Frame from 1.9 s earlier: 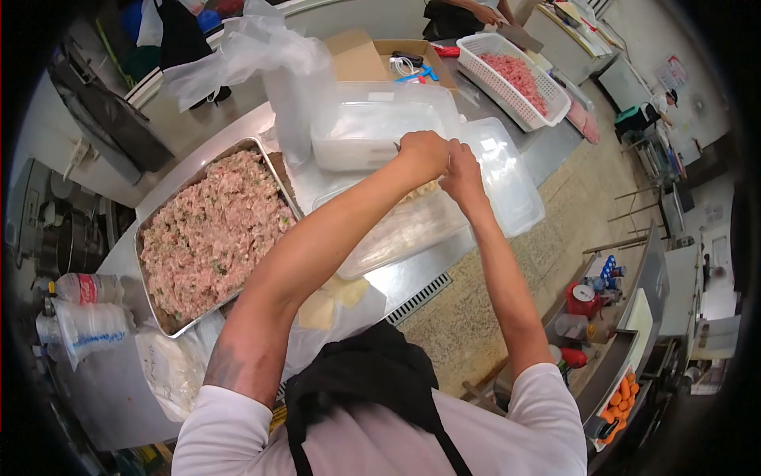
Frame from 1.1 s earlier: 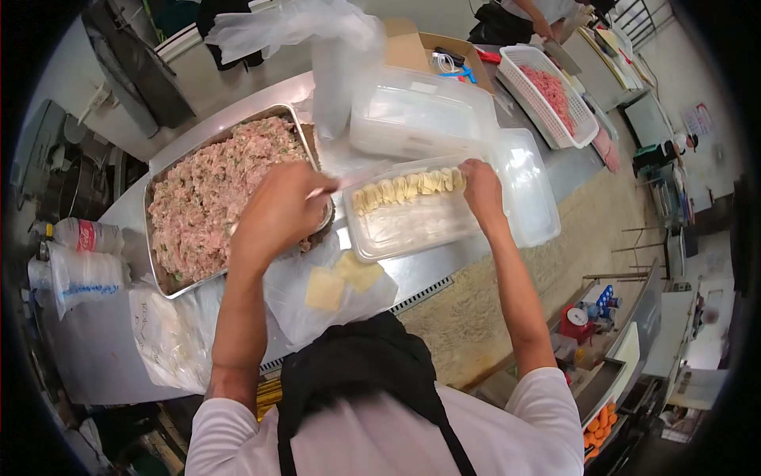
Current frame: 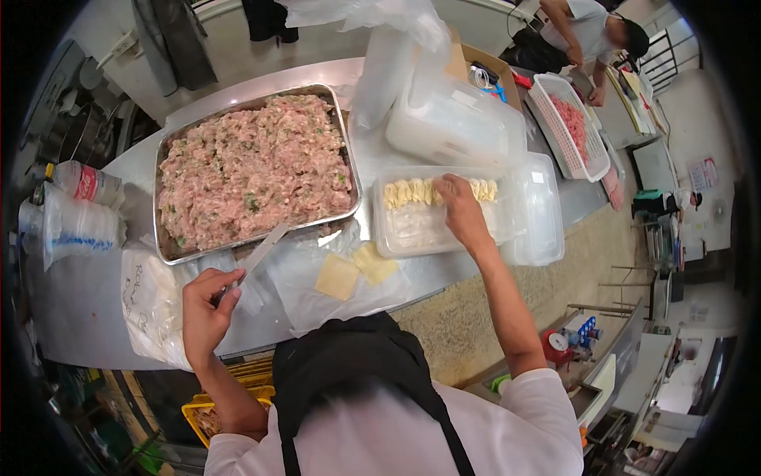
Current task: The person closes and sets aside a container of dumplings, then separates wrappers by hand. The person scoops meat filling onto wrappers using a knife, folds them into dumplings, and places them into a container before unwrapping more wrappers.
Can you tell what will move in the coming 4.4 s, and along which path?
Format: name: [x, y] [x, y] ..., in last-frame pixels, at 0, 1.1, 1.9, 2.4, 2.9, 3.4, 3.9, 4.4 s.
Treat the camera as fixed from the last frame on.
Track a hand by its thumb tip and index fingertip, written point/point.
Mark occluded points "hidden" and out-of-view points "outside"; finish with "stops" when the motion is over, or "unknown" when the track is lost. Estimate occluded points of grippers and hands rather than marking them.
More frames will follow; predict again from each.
metal knife: [258, 255] [249, 267] [315, 257] [308, 256] [309, 267] [263, 283] [151, 326] [130, 345]
left hand: [237, 293]/[240, 271] [242, 299]/[238, 276] [311, 282]/[298, 279] [308, 282]/[296, 277] [307, 296]/[296, 289] [269, 303]/[256, 306] [177, 347]/[163, 355] [151, 357]/[150, 370]
right hand: [455, 205]/[438, 182] [330, 287]/[333, 279] [340, 279]/[334, 271] [353, 273]/[345, 263] [374, 275]/[373, 265] [322, 295]/[309, 284] [190, 360]/[189, 358] [172, 355]/[167, 352]

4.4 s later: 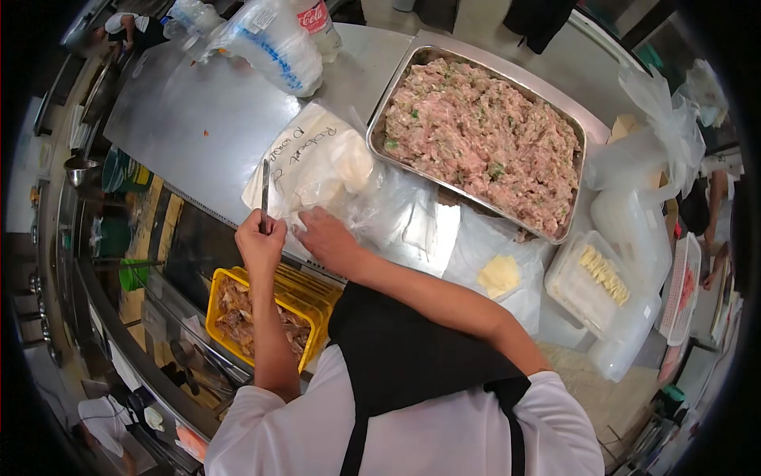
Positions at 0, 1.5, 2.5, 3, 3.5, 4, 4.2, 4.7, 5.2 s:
metal knife: [265, 193] [258, 234] [413, 246] [493, 251] [517, 245] [520, 264] [525, 285] [473, 264] [487, 236]
thick stack of dumpling wrappers: hidden hidden [513, 271] [516, 272] [529, 283] [525, 280] [521, 272] [515, 279] [515, 279]
clear plastic wrapper packaging: hidden hidden [512, 279] [514, 276] [527, 289] [521, 286] [516, 291] [496, 300] [500, 305]
labeled plastic bag of wrapper packs: [315, 170] [307, 177] [323, 178] [320, 185] stops
left hand: [281, 221]/[268, 233] [275, 228]/[273, 244] [374, 208]/[358, 222] [489, 270]/[478, 269] [518, 273]/[501, 272] [506, 286]/[503, 273] [505, 303]/[503, 289] [460, 297]/[460, 275] [485, 255]/[482, 245]
right hand: [308, 236]/[304, 229] [285, 242]/[288, 228] [523, 284]/[529, 262] [498, 292]/[536, 257] [552, 285]/[527, 268] [522, 297]/[532, 292] [517, 298]/[526, 293] [519, 340]/[521, 333] [532, 294]/[537, 286]

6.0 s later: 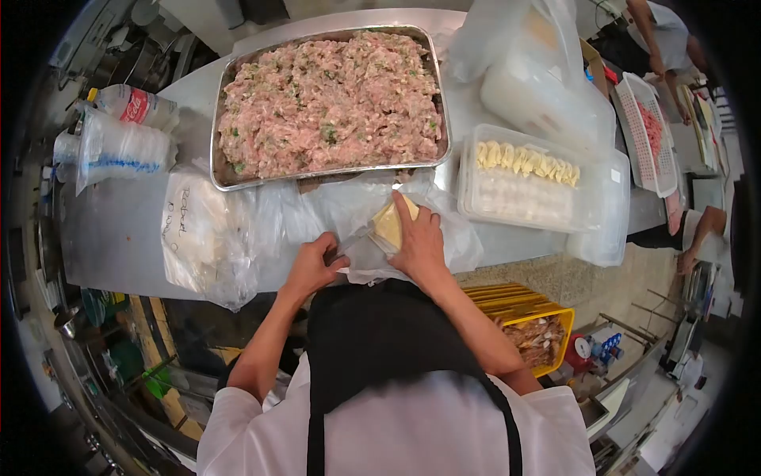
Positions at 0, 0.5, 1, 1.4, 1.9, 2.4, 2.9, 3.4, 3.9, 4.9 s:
metal knife: [345, 245] [319, 211] [292, 173] stops
thick stack of dumpling wrappers: [392, 221] [406, 227] [418, 227] [399, 232] [339, 246] [332, 256] [310, 250] [328, 256] [333, 254] [303, 255]
clear plastic wrapper packaging: [375, 256] [383, 278] stops
left hand: [345, 261]/[333, 251] [296, 175]/[302, 168] [415, 243]/[408, 200] [388, 240]/[387, 211] [340, 259]/[324, 229] [324, 265]/[294, 209] [304, 263]/[277, 209] [319, 272]/[277, 223] [336, 268]/[291, 235] [290, 249]/[255, 222]
right hand: [395, 254]/[403, 194] [415, 249]/[435, 198] [447, 251]/[415, 204] [454, 216]/[409, 197] [392, 226]/[343, 210] [377, 218]/[329, 210] [350, 292]/[355, 200] [332, 253]/[327, 210] [359, 196]/[297, 226] [326, 205]/[301, 219]

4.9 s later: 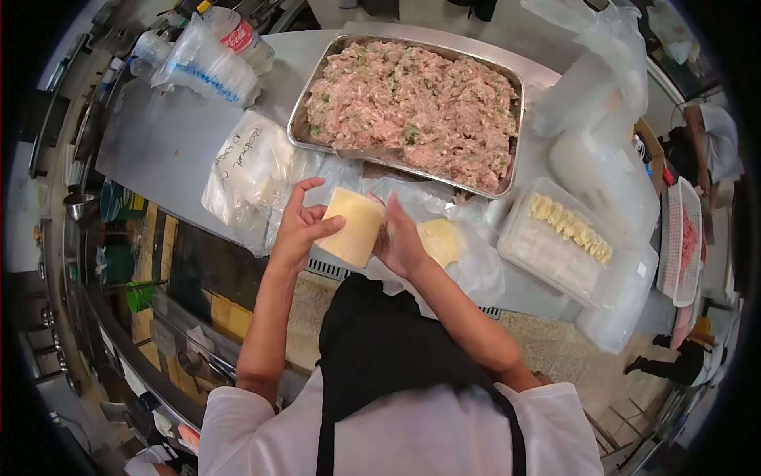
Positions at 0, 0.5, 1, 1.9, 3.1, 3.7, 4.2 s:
thick stack of dumpling wrappers: [352, 226] [389, 241] [429, 268] [394, 255] [342, 224] [398, 270] [445, 246]
left hand: [344, 215]/[320, 180] [384, 247]/[371, 205] [434, 243]/[439, 216] [391, 260]/[378, 213] [359, 229]/[320, 183] [392, 265]/[395, 201] [447, 241]/[452, 191]
right hand: [394, 190]/[360, 196] [422, 204]/[370, 202] [448, 262]/[442, 228] [435, 224]/[389, 210] [389, 217]/[361, 199] [409, 289]/[433, 223] [454, 266]/[471, 244]

